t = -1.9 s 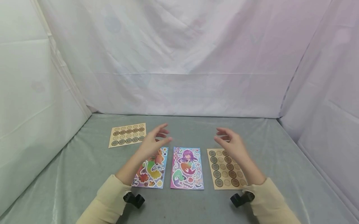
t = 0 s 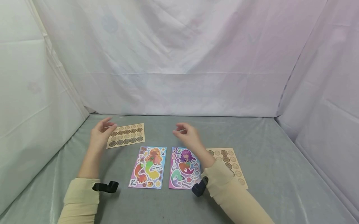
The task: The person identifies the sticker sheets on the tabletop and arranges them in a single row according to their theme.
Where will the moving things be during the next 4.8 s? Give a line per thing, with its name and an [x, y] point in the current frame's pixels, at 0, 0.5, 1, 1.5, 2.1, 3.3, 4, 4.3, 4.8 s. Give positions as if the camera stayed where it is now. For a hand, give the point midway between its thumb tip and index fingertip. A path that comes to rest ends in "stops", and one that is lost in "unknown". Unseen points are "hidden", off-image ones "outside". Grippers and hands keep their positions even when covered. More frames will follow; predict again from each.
left hand: [111, 120] [100, 125] [98, 130] [98, 131] [101, 133] [105, 134] [102, 132] [102, 132] [102, 129]
right hand: [175, 129] [161, 130] [152, 133] [146, 135] [144, 137] [140, 139] [142, 137] [143, 136] [145, 132]

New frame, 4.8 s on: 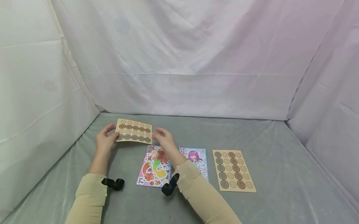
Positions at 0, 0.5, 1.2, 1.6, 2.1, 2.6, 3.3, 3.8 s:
left hand: [114, 128] [115, 125] [115, 124] [116, 125] [114, 127] [116, 129] [118, 130] [122, 129]

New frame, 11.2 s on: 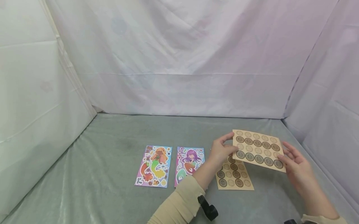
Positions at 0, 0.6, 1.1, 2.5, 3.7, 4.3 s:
brown sheet of round stickers: [258, 150] [259, 147] [256, 147] [253, 152] [260, 155] [263, 156]
left hand: [239, 142] [242, 142] [242, 141] [243, 142] [243, 146] [248, 153]

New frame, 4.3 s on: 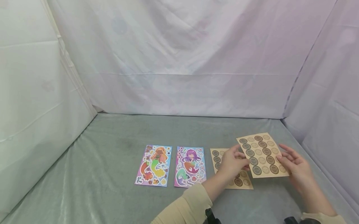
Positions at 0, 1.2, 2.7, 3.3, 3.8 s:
brown sheet of round stickers: [262, 155] [267, 158] [268, 167] stops
left hand: [248, 153] [254, 156] [254, 165] stops
right hand: [281, 151] [283, 155] [283, 164] stops

